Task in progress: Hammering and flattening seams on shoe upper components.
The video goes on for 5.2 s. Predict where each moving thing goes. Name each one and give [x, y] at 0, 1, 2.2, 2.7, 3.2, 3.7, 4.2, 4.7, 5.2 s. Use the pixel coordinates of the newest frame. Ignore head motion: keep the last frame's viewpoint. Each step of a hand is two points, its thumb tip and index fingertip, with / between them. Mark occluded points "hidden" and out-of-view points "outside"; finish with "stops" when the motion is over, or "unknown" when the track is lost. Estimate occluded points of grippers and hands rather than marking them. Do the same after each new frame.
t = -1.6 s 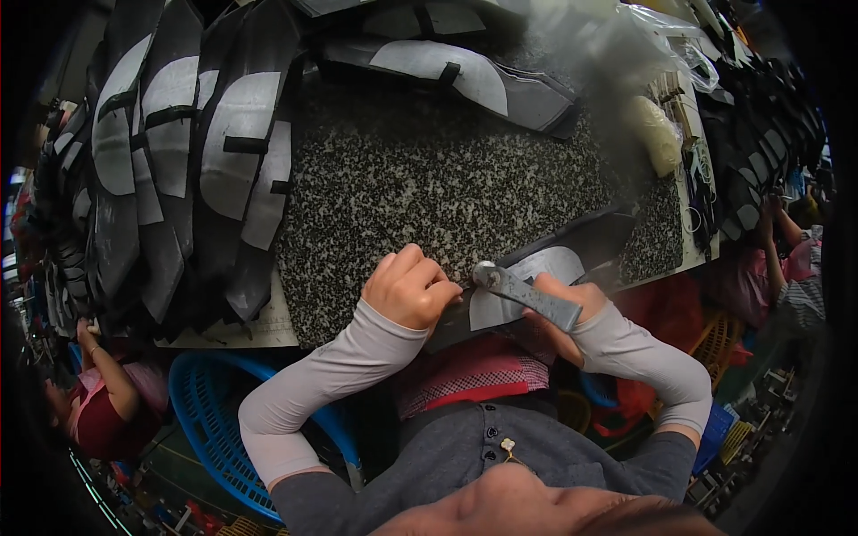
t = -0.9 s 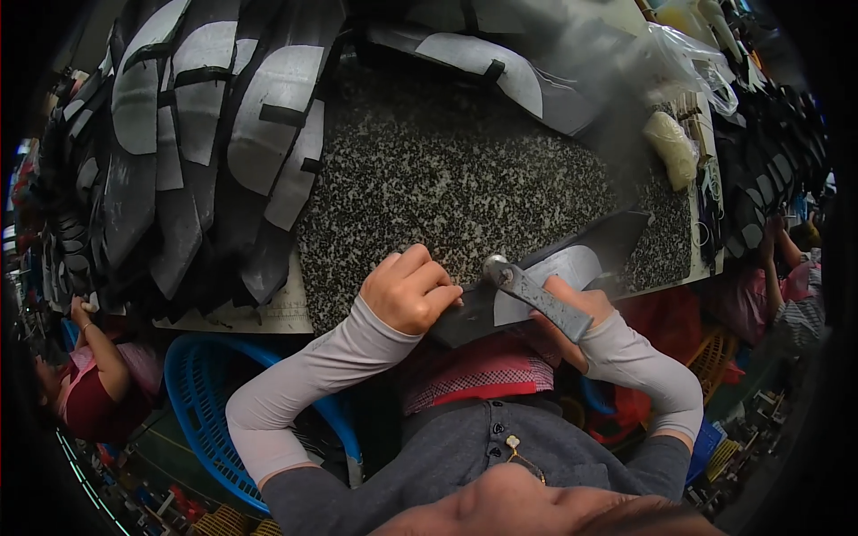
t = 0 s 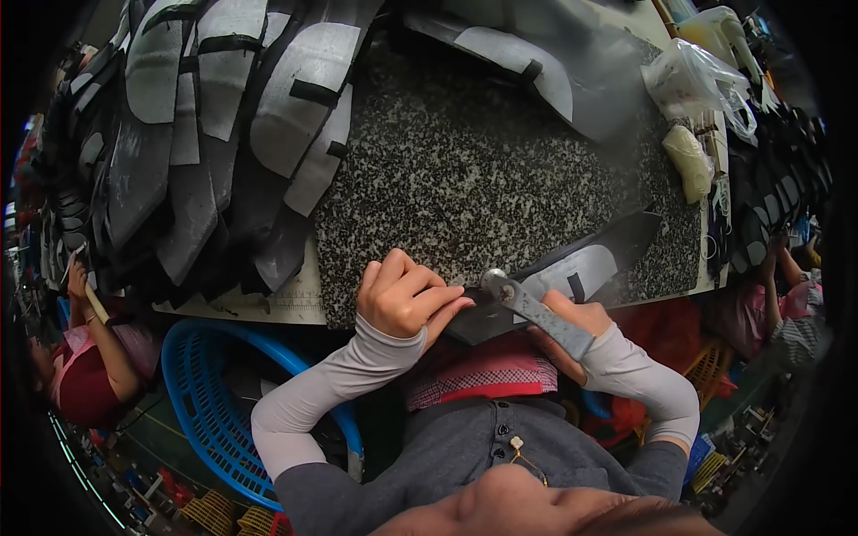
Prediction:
steel-headed shoe hammer: [539, 314] [519, 308] [690, 184] [651, 101] [657, 74] [584, 11] [582, 15] [611, 13] [630, 270]
black shoe upper with grey patch: [566, 279] [564, 281] [137, 62] [128, 66] stops
black shoe upper with grey patch: hidden hidden outside outside [524, 35] [485, 15] [509, 27] [537, 228] [488, 286]
stack of black and grey shoe uppers: [494, 8] [494, 8] [494, 8] [494, 8] [537, 8] outside outside [530, 9] [530, 9]
left hand: [459, 303]/[453, 290] [482, 334]/[484, 320] [163, 175]/[146, 114] [497, 9]/outside [506, 57]/[572, 25] [560, 44]/[548, 20] [571, 75]/[556, 48] [622, 169]/[601, 147] [555, 253]/[559, 240]
right hand: [538, 337]/[547, 322] [525, 330]/[532, 308] [682, 197]/[663, 211] [649, 119]/[627, 137] [649, 88]/[639, 96] [566, 32]/[574, 20] [564, 30]/[571, 20] [605, 26]/[608, 23] [629, 292]/[628, 292]

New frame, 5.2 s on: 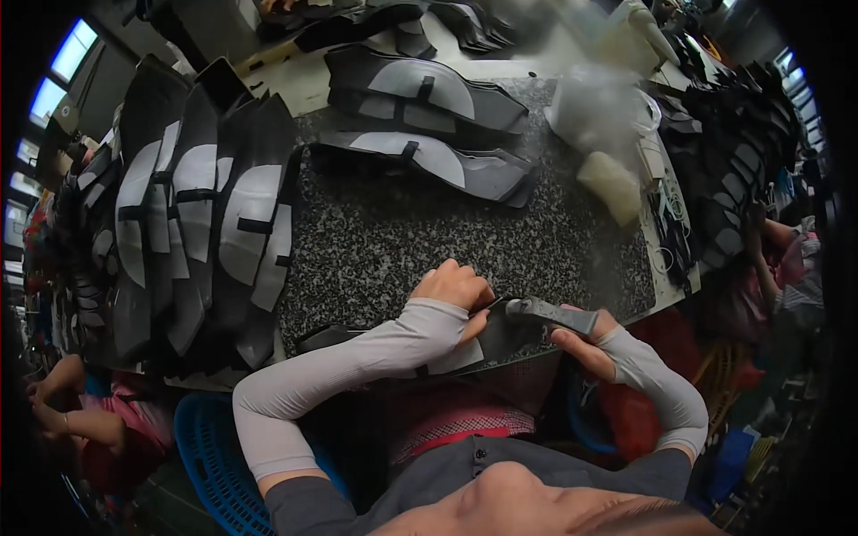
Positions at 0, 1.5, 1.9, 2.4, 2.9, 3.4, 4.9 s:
steel-headed shoe hammer: [552, 315] [562, 323] [540, 332] [531, 340] [512, 350] [577, 306] [565, 311]
black shoe upper with grey patch: [426, 354] [439, 365] [440, 370] [437, 367] [440, 370] [459, 356] [483, 345]
left hand: [482, 316]/[485, 303] [477, 325]/[484, 318] [473, 331]/[478, 321] [467, 333]/[467, 329] [452, 345]/[453, 337] [476, 323]/[481, 314] [473, 338]/[474, 323]
right hand: [553, 336]/[558, 335] [546, 341]/[552, 334] [536, 344]/[542, 336] [528, 357]/[536, 338] [518, 366]/[525, 347] [559, 326]/[562, 315] [545, 334]/[549, 321]

